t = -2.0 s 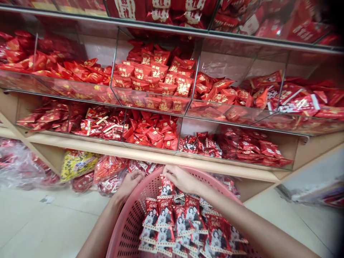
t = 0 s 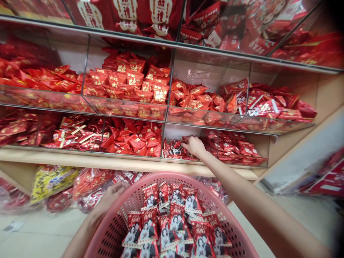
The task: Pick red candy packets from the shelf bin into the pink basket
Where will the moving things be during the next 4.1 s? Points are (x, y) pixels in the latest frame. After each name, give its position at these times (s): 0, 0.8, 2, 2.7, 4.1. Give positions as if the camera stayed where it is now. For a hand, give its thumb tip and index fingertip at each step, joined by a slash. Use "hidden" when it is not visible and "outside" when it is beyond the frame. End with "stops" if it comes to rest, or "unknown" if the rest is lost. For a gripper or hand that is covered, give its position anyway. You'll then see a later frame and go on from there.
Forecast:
pink plastic basket: (169, 226) (169, 226) (168, 234) (170, 232) (171, 221)
red candy packet with couple picture: hidden (192, 153) (191, 199) stops
right hand: (183, 144)/(185, 145) (202, 153)/(197, 153) (196, 188)/(197, 192) (168, 178)/(167, 175) (193, 148)/(194, 153)

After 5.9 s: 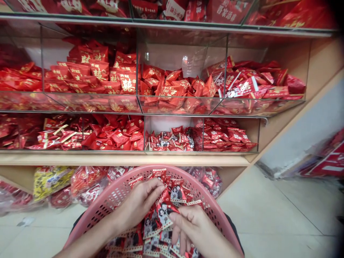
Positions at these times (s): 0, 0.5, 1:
red candy packet with couple picture: (164, 208) (165, 201) (137, 216)
left hand: (165, 188)/(162, 200) (161, 179)/(159, 189) (147, 192)/(142, 202)
right hand: (168, 212)/(175, 235) (174, 206)/(174, 232) (186, 192)/(178, 203)

